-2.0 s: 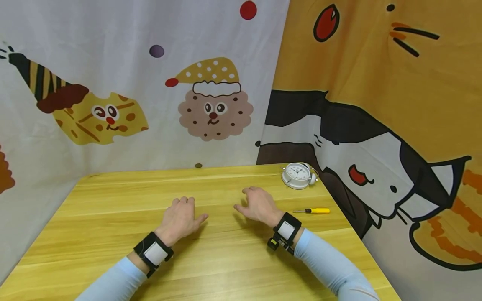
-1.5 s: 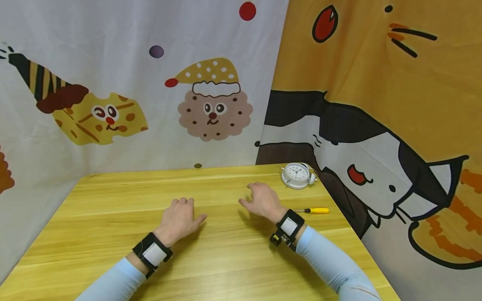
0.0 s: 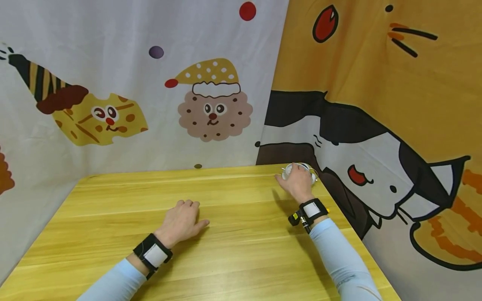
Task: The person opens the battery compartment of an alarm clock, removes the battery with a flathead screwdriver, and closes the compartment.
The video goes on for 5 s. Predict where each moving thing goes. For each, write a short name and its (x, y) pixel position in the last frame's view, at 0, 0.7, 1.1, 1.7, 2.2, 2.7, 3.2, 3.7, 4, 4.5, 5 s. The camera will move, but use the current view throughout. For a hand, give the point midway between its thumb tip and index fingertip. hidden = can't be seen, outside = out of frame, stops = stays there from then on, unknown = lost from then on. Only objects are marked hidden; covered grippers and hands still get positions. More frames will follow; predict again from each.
white twin-bell alarm clock: (297, 175) (297, 175) (296, 175) (297, 175) (297, 174) (297, 175) (297, 174) (294, 173) (289, 172) (284, 172) (274, 175)
right hand: (288, 171) (299, 173) (300, 175) (301, 176) (301, 175) (301, 175) (302, 175) (299, 173) (295, 171) (289, 172) (279, 174)

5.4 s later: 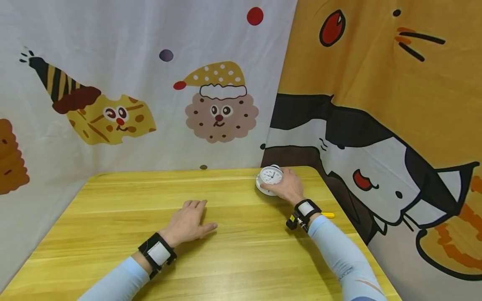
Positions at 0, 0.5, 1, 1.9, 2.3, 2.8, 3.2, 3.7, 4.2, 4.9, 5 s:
white twin-bell alarm clock: (270, 179) (261, 183) (251, 190) (233, 205) (228, 209) (223, 214) (222, 217) stops
left hand: (211, 214) (212, 211) (213, 211) (212, 214) (212, 216) (212, 220) (213, 224) (214, 231) (214, 232) (210, 226) (211, 226)
right hand: (275, 178) (264, 181) (254, 189) (234, 205) (229, 208) (224, 215) (223, 218) (222, 219) (222, 218) (233, 221) (234, 221)

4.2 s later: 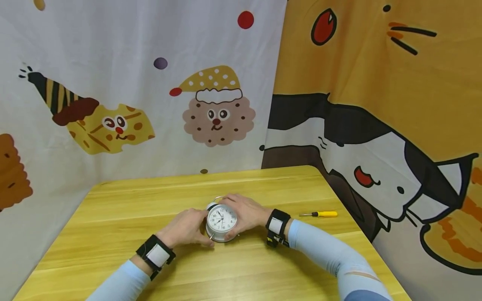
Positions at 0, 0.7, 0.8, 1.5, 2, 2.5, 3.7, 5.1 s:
white twin-bell alarm clock: (221, 222) (222, 221) (222, 221) (222, 220) (222, 220) (222, 218) (222, 210) (221, 204)
left hand: (215, 235) (211, 230) (211, 230) (216, 228) (216, 227) (214, 223) (221, 213) (218, 203)
right hand: (223, 222) (234, 224) (234, 224) (235, 224) (235, 223) (234, 219) (233, 215) (229, 199)

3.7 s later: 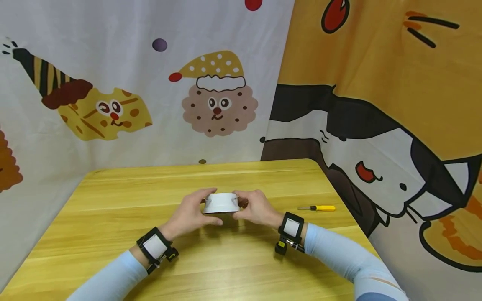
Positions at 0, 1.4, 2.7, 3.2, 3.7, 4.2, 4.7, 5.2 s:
small black battery cover: hidden hidden (220, 186) (219, 186) (219, 191) (218, 195) stops
left hand: (221, 206) (218, 196) (218, 193) (217, 194) (216, 201) (214, 206) stops
right hand: (233, 208) (229, 192) (230, 189) (228, 192) (228, 197) (227, 202) stops

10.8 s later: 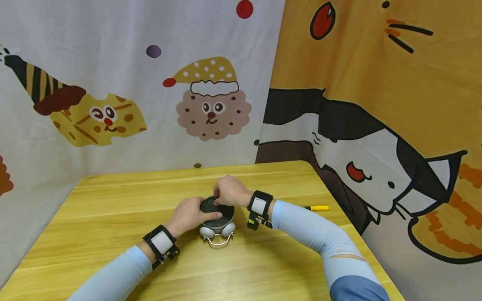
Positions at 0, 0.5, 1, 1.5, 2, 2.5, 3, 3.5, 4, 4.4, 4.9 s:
small black battery cover: (214, 201) (214, 201) (214, 200) (214, 200) (216, 197) (219, 195) (221, 194) (223, 194) (229, 194) (228, 194) (233, 194)
right hand: (216, 202) (216, 202) (216, 202) (216, 199) (219, 197) (222, 195) (223, 194) (226, 194) (230, 194) (231, 194) (235, 194)

